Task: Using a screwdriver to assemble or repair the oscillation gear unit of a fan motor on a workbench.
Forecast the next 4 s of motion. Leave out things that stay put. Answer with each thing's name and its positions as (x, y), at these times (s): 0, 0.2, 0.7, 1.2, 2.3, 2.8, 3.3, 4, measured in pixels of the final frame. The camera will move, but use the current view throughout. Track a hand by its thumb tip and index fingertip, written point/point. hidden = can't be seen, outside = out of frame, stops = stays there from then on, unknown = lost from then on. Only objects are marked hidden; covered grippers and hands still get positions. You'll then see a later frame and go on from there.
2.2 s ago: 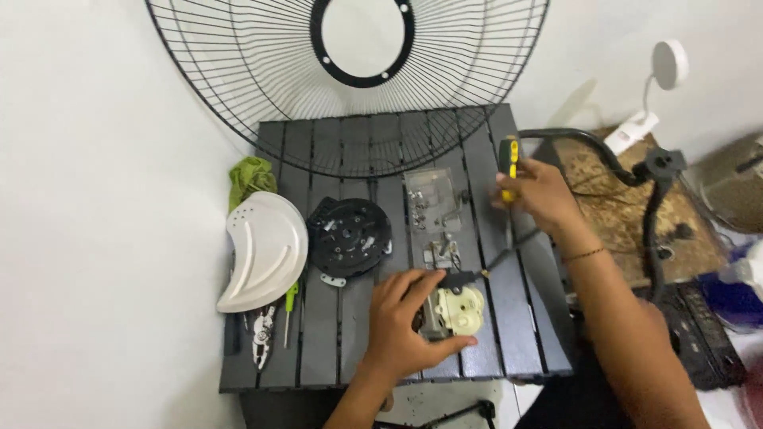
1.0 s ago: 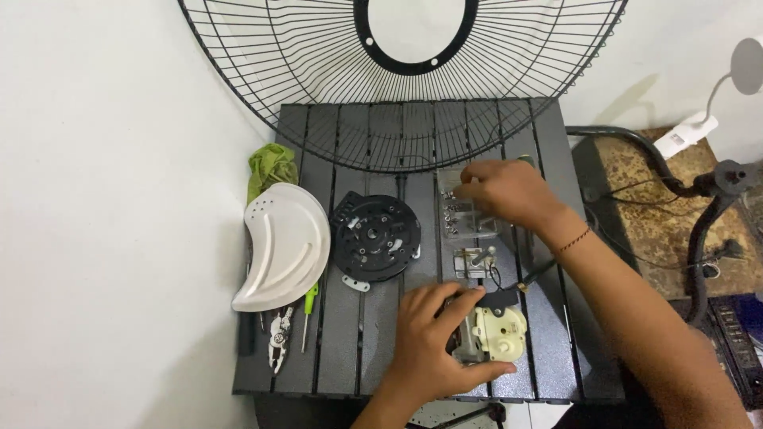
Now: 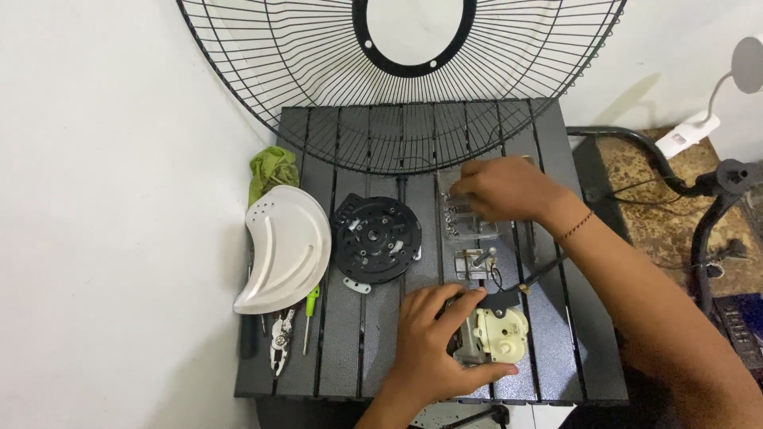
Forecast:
left hand: (514, 371)/(485, 292) (515, 372)/(485, 292) (514, 372)/(484, 293) (515, 372)/(486, 293) (518, 373)/(488, 293) (519, 374)/(488, 294) (515, 378)/(488, 291) (489, 353)/(466, 288)
right hand: (465, 198)/(454, 196) (463, 201)/(451, 198) (467, 192)/(474, 200) (474, 191)/(470, 193) (482, 193)/(481, 191) (480, 195)/(474, 196) (485, 190)/(483, 190) (530, 330)/(523, 322)

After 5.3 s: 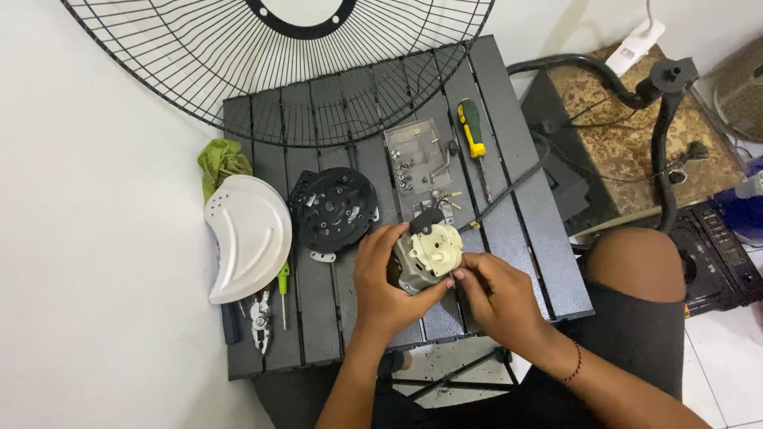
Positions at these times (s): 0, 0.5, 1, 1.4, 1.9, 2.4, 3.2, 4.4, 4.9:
green and yellow screwdriver: (476, 145) (476, 145) (476, 145) (476, 145) (476, 145) (476, 145) (476, 147) (527, 220) (522, 223)
right hand: (459, 268)/(455, 267) (458, 275)/(455, 266) (454, 270)/(453, 259) (456, 268)/(445, 266) (456, 271)/(447, 269) (452, 270)/(447, 266) (464, 144)/(486, 136) (528, 221)/(533, 198) (521, 223)/(525, 201)

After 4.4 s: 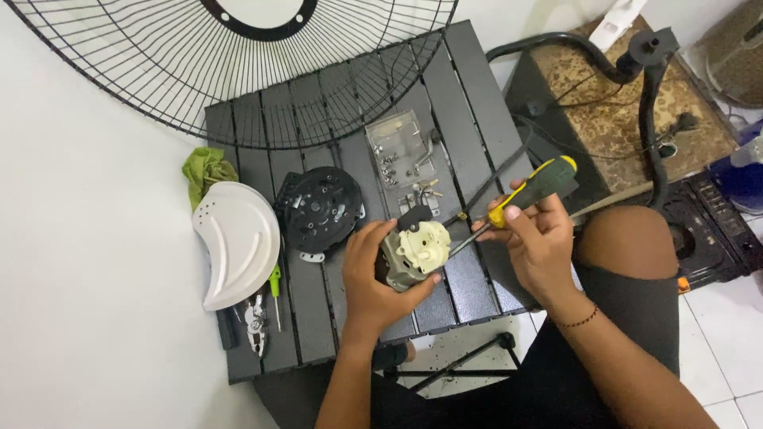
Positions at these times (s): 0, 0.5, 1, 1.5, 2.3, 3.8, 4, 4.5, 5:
green and yellow screwdriver: (504, 210) (500, 213) (492, 211) (496, 211) (498, 221) (510, 230) (519, 225) (512, 222) (507, 221)
right hand: (508, 210)/(512, 186) (500, 213)/(504, 190) (495, 207)/(500, 193) (498, 206)/(501, 199) (496, 221)/(507, 200) (506, 231)/(517, 207) (513, 227)/(525, 204) (508, 223)/(519, 201) (497, 222)/(515, 203)

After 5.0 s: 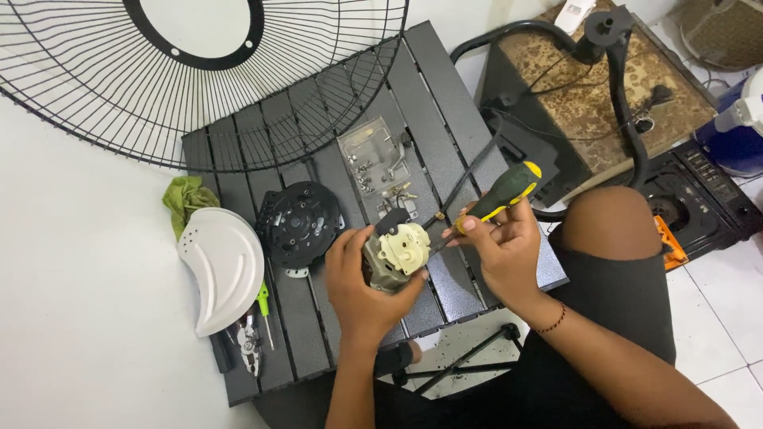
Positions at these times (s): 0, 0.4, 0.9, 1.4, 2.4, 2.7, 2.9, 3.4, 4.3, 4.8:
green and yellow screwdriver: (472, 218) (468, 218) (464, 217) (473, 218) (467, 227) (463, 226) stops
right hand: (466, 219)/(484, 197) (472, 217)/(521, 152) (470, 211)/(507, 153) (496, 199)/(528, 149) (518, 204)/(516, 166) (517, 208)/(514, 166) (503, 203)/(510, 172) (485, 201)/(509, 164) (504, 210)/(507, 160) (502, 188)/(502, 165)

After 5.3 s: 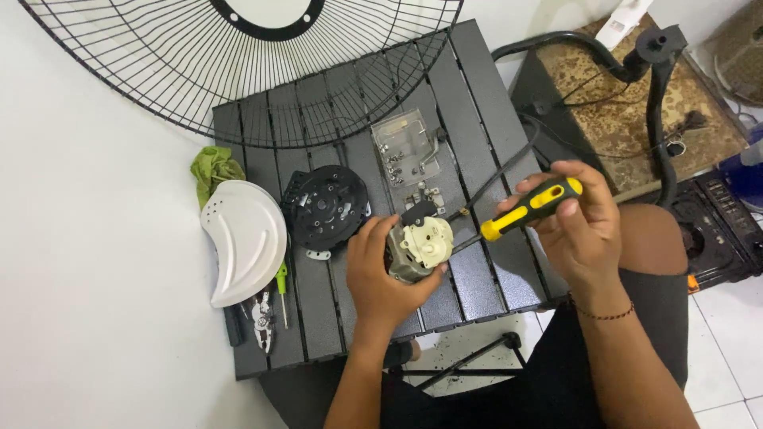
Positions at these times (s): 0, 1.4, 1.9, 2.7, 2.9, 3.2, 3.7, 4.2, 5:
green and yellow screwdriver: (500, 225) (514, 225) (497, 218) (516, 148) (475, 108) (461, 103) (445, 101) stops
fan motor with cream gearbox: (418, 245) (423, 243) (420, 242) (417, 244) (420, 246) (423, 251) (420, 250) (425, 263) (430, 282)
left hand: (437, 267)/(398, 218) (440, 261)/(401, 217) (437, 258)/(397, 217) (438, 261)/(394, 222) (439, 263)/(395, 222) (441, 273)/(394, 223) (448, 278)/(391, 217) (441, 295)/(408, 229) (443, 330)/(422, 241)
right hand: (573, 201)/(569, 157) (564, 190)/(565, 164) (550, 191)/(562, 160) (530, 119)/(520, 141) (474, 109)/(484, 124) (456, 127)/(487, 132) (433, 131)/(424, 121) (427, 128)/(423, 133) (428, 133)/(424, 135)

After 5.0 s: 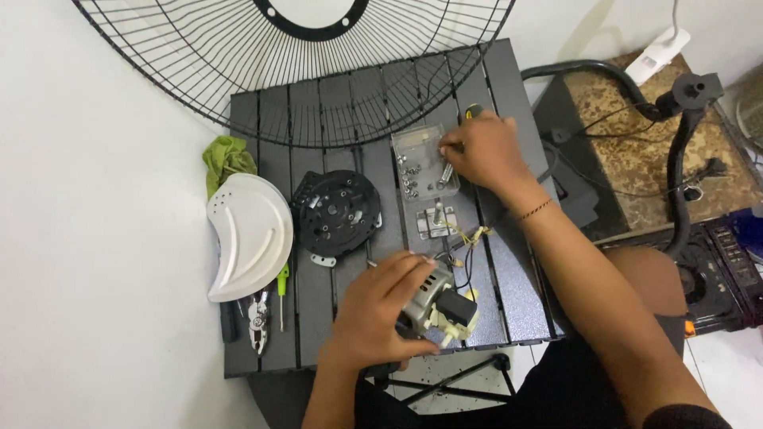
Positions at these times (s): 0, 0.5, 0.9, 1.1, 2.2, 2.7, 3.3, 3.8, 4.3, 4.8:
fan motor with cream gearbox: (434, 304) (434, 319) (434, 313) (435, 310) (428, 294) (429, 294) (430, 297) (429, 297) (428, 303) (430, 305)
left hand: (441, 354)/(431, 262) (441, 371)/(437, 288) (455, 351)/(438, 275) (458, 359)/(435, 270) (441, 328)/(417, 262) (442, 327)/(418, 262) (446, 325)/(419, 261) (444, 322)/(420, 262) (443, 333)/(412, 263) (425, 332)/(420, 261)
right hand: (446, 148)/(441, 150) (446, 144)/(440, 146) (452, 148)/(444, 149) (452, 145)/(441, 147) (460, 280)/(448, 282) (450, 288)/(437, 278) (451, 289)/(437, 280) (453, 286)/(437, 279) (443, 287)/(428, 276) (429, 347)/(424, 272)

